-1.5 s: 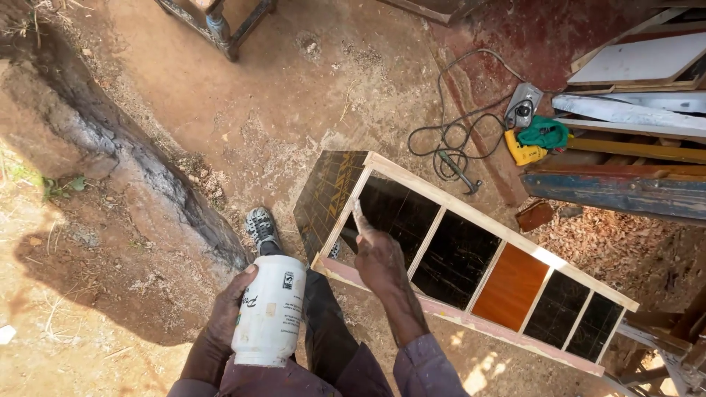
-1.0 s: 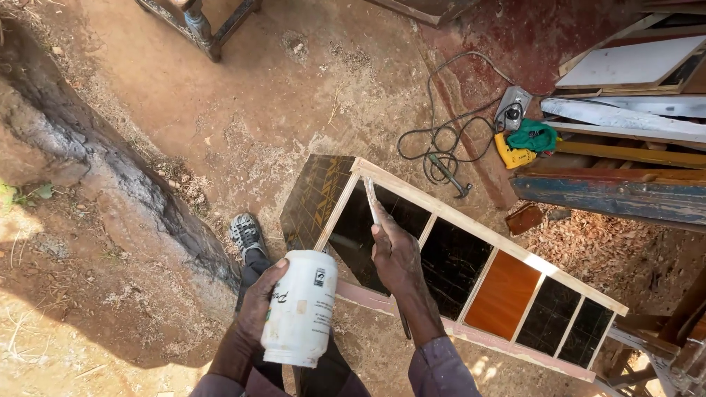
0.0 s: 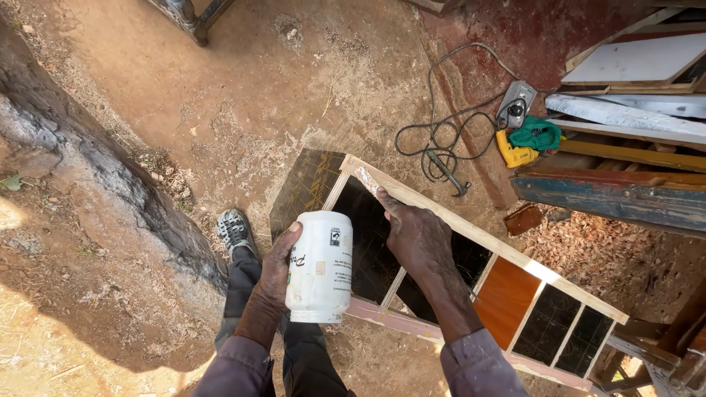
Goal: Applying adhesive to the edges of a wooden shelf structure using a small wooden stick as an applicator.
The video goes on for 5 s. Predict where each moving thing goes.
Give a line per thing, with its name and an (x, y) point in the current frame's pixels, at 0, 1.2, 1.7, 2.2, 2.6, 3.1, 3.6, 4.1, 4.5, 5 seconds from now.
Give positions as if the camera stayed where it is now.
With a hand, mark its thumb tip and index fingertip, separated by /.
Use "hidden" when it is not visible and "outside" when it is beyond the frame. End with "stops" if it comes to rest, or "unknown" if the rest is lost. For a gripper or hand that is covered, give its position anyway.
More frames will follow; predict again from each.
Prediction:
flat applicator stick: (378, 191) (376, 187) (388, 188) (377, 202) (379, 197) (381, 195) (392, 186) (381, 199) (386, 189) (392, 190)
right hand: (390, 214)/(379, 194) (385, 205)/(375, 184) (399, 209)/(389, 192) (384, 205)/(372, 199) (386, 202)/(381, 193) (384, 201)/(386, 194) (397, 191)/(398, 186) (382, 202)/(387, 207) (391, 194)/(392, 204) (398, 199)/(398, 209)

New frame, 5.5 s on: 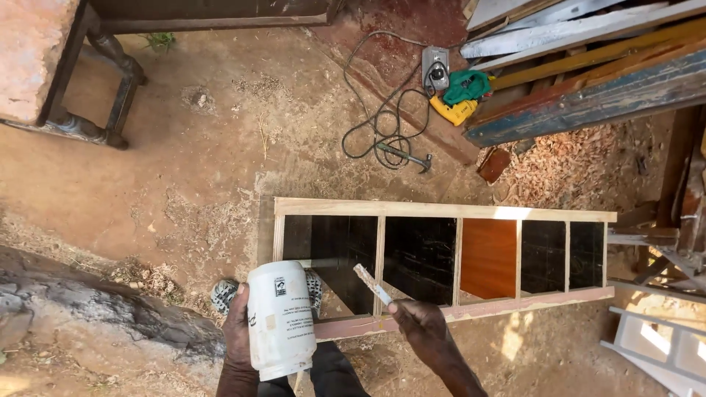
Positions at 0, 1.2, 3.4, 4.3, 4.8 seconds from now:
white plastic adhesive jar: (281, 319) (371, 337) hidden outside outside
flat applicator stick: (384, 297) (422, 336) (480, 287) (463, 292) (474, 286)
left hand: (245, 288)/(262, 282) (369, 290)/(368, 315) unknown
right hand: (390, 306)/(393, 328) (426, 345)/(430, 377) (484, 286)/(501, 292) (476, 294)/(465, 280) (481, 285)/(497, 283)

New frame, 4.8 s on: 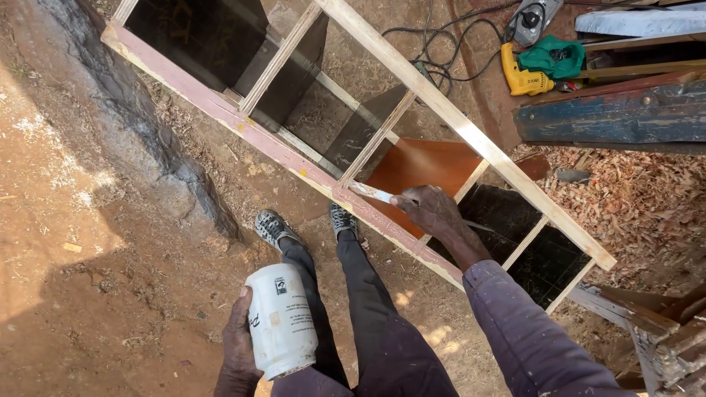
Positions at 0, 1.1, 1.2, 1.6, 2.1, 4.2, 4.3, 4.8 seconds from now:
white plastic adhesive jar: (281, 320) (294, 316) (297, 316) (299, 314) (306, 308) (285, 252) (290, 245) (281, 213)
flat applicator stick: (385, 197) (384, 193) (383, 194) (390, 193) (367, 208) (322, 291) (319, 276) (289, 234)
left hand: (248, 293)/(265, 286) (264, 286)/(284, 275) (266, 286)/(289, 277) (273, 285)/(296, 278) (280, 277)/(303, 271) (257, 225)/(286, 226) (261, 216)/(288, 218) (262, 179)/(288, 188)
right hand: (392, 198)/(413, 214) (389, 195)/(405, 218) (388, 196)/(401, 216) (399, 197)/(404, 220) (373, 210)/(379, 219) (361, 294)/(374, 313) (338, 331)/(344, 313) (318, 272)/(308, 276)

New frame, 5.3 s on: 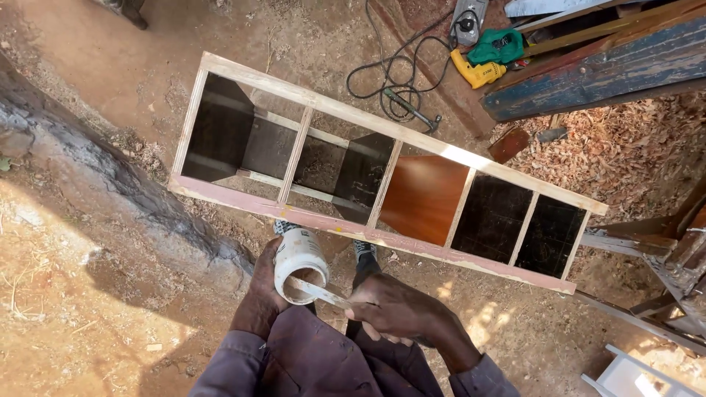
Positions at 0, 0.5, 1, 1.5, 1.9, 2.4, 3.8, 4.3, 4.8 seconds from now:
white plastic adhesive jar: (301, 266) (295, 245) (286, 201) (292, 201) (293, 200) (288, 202) (288, 199) (282, 202) (287, 199)
flat applicator stick: (334, 299) (408, 315) (413, 246) (410, 240) (407, 236) (393, 257) (389, 249) (393, 259) (389, 233)
left hand: (282, 236)/(310, 246) (283, 212)/(305, 221) (266, 174)/(272, 174) (272, 176)/(284, 169) (278, 174)/(289, 168) (266, 177)/(282, 169) (270, 174)/(284, 169) (256, 177)/(281, 168) (264, 176)/(278, 167)
right hand: (346, 310)/(369, 326) (432, 344)/(411, 348) (424, 262)/(420, 248) (416, 251)/(414, 244) (416, 251)/(414, 242) (400, 272)/(398, 258) (395, 269)/(395, 251) (397, 281)/(400, 260) (389, 245)/(391, 225)

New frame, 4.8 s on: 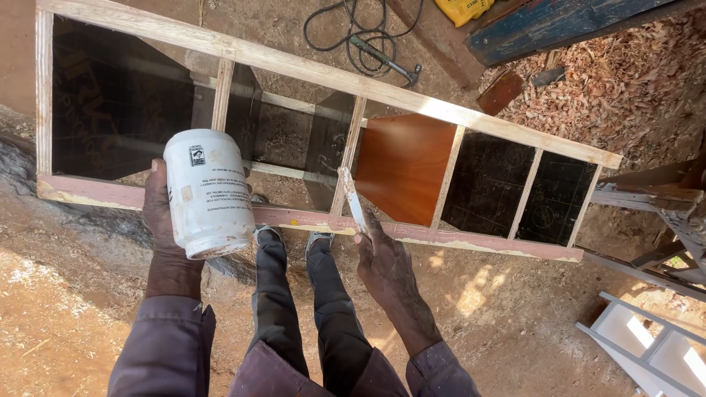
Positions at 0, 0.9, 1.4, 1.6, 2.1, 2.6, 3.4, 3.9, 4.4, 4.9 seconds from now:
flat applicator stick: (360, 219) (345, 242) (356, 208) (345, 247) (354, 247) (364, 208) (371, 156) (374, 156) (378, 168) (365, 194)
left hand: (163, 164)/(189, 149) (156, 164)/(191, 154) (158, 164)/(196, 152) (155, 165)/(195, 152) (156, 164)/(187, 149) (158, 166)/(185, 154) (157, 171)/(181, 163) (159, 172)/(179, 170) (162, 171)/(182, 170) (161, 170)/(189, 160)
right hand: (360, 235)/(362, 208) (342, 281)/(348, 240) (361, 247)/(363, 204) (349, 284)/(350, 243) (362, 272)/(357, 240) (367, 232)/(364, 200) (384, 192)/(381, 159) (383, 193)/(387, 154) (383, 200)/(386, 167) (365, 212)/(364, 193)

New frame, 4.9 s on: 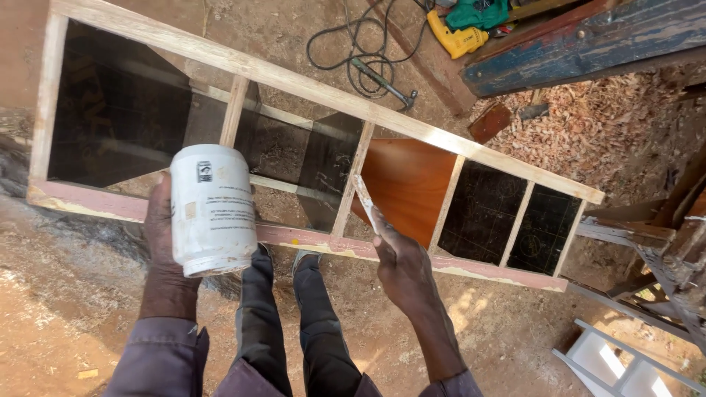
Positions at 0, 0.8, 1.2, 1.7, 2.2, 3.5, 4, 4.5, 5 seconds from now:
white plastic adhesive jar: (213, 210) (256, 213) (276, 227) (288, 240) (275, 228) (195, 199) (198, 197) (194, 196) (201, 198)
flat applicator stick: (372, 216) (301, 283) (295, 261) (296, 270) (383, 334) (383, 194) (378, 206) (373, 193) (380, 191)
left hand: (168, 180)/(197, 170) (220, 180)/(250, 179) (251, 192)/(273, 194) (280, 199)/(294, 206) (259, 189)/(278, 196) (142, 181)/(183, 159) (144, 179)/(184, 157) (146, 180)/(187, 157) (157, 181)/(181, 156)
right hand: (373, 234)/(370, 215) (321, 330)/(314, 272) (307, 299)/(308, 277) (307, 295)/(307, 290) (395, 347)/(403, 370) (388, 214)/(387, 190) (385, 231)/(385, 208) (389, 233)/(387, 197) (390, 215)/(381, 196)

